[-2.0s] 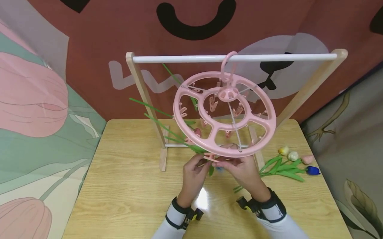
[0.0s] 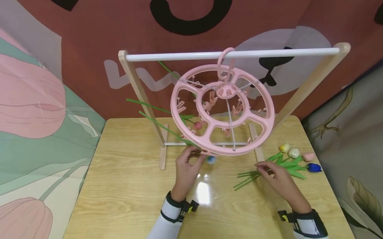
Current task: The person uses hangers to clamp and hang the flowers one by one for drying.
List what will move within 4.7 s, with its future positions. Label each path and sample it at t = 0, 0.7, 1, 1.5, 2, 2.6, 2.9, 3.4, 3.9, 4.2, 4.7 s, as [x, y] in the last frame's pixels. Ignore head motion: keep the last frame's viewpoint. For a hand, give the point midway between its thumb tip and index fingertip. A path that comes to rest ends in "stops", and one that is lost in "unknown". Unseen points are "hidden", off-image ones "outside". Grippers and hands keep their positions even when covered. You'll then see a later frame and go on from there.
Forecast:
light blue tulip: [193, 146] [218, 157] stops
pale yellow tulip: [269, 161] [267, 164] [265, 165] [262, 166] [248, 173] [230, 174] [228, 173] [216, 172] [205, 172] [205, 175] [209, 183]
left hand: [206, 151] [209, 161] [214, 173] [224, 179] [221, 178] [208, 176] [208, 175] [220, 179] [221, 171] [224, 177] [226, 180]
right hand: [258, 167] [270, 162] [270, 161] [264, 166] [249, 173] [248, 174] [249, 175] [239, 176] [231, 178] [252, 165] [254, 135]

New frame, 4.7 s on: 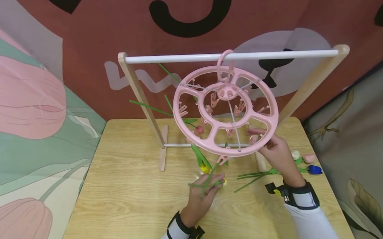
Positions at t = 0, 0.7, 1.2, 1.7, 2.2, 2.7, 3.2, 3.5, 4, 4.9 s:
pink round clip hanger: [226, 109] [226, 113] [225, 116] [228, 118] [222, 115] [226, 114] [224, 110] stops
pale yellow tulip: [208, 185] [191, 195] [191, 176] [190, 164] [185, 160] [184, 159] [184, 154] [186, 152] [204, 159] [204, 159]
left hand: [226, 182] [212, 183] [212, 177] [212, 170] [213, 166] [215, 164] [209, 163] [208, 162] [209, 168] [229, 191]
right hand: [253, 137] [248, 152] [235, 162] [216, 169] [214, 164] [213, 163] [224, 170] [245, 176] [275, 170] [271, 171]

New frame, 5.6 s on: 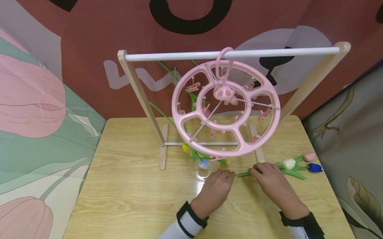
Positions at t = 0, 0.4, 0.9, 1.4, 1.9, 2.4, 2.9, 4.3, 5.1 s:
pink round clip hanger: [226, 107] [226, 107] [226, 107] [226, 107] [226, 107] [226, 107] [222, 108] [218, 114] [217, 112]
white tulip: [257, 173] [243, 174] [231, 172] [225, 170] [218, 169] [215, 167] [212, 163] [195, 161] [198, 164]
left hand: [233, 177] [221, 176] [210, 171] [232, 183] [234, 171] [230, 173] [228, 174] [218, 162] [214, 162]
right hand: [255, 173] [243, 173] [256, 170] [253, 174] [247, 171] [262, 141] [250, 145] [220, 163] [217, 164]

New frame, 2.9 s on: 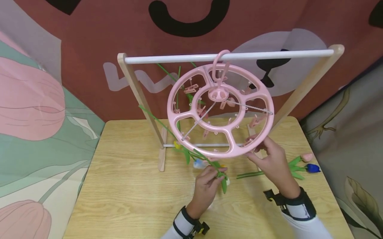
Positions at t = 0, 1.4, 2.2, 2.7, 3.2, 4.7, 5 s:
pink round clip hanger: [220, 109] [217, 115] [216, 113] [218, 117] [217, 113] [223, 111] [223, 111]
white tulip: [211, 163] [194, 162] [197, 165] [183, 162] [183, 154] [195, 159] [195, 159]
left hand: [227, 175] [217, 163] [213, 163] [202, 160] [196, 152] [217, 184] [226, 187]
right hand: [249, 145] [219, 164] [216, 165] [200, 170] [202, 168] [269, 172] [267, 173]

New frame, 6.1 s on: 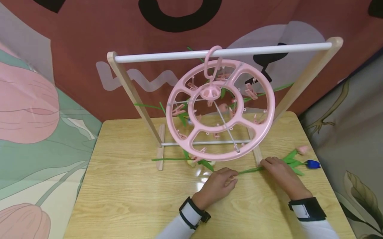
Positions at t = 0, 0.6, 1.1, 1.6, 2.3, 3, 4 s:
pale pink tulip: [278, 164] [266, 161] [262, 169] [247, 171] [239, 172] [224, 172] [223, 169]
left hand: [240, 178] [241, 173] [228, 174] [213, 175] [210, 172] [242, 175] [236, 171]
right hand: [265, 166] [257, 167] [248, 172] [258, 167] [261, 171] [248, 170] [243, 150]

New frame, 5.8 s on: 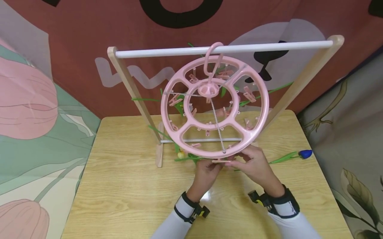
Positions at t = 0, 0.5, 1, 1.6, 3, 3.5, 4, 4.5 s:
pale pink tulip: [209, 160] [203, 161] [194, 160] [180, 154] [176, 157] [192, 161] [189, 152] [189, 152]
dark blue tulip: [278, 161] [278, 161] [278, 161] [278, 161] [278, 161] [279, 161] [279, 163] [270, 166]
left hand: [227, 160] [223, 160] [216, 159] [199, 153] [191, 152] [195, 159] [208, 178] [230, 182]
right hand: [228, 158] [257, 140] [254, 127] [238, 148] [243, 171] [262, 166] [269, 167] [256, 169]

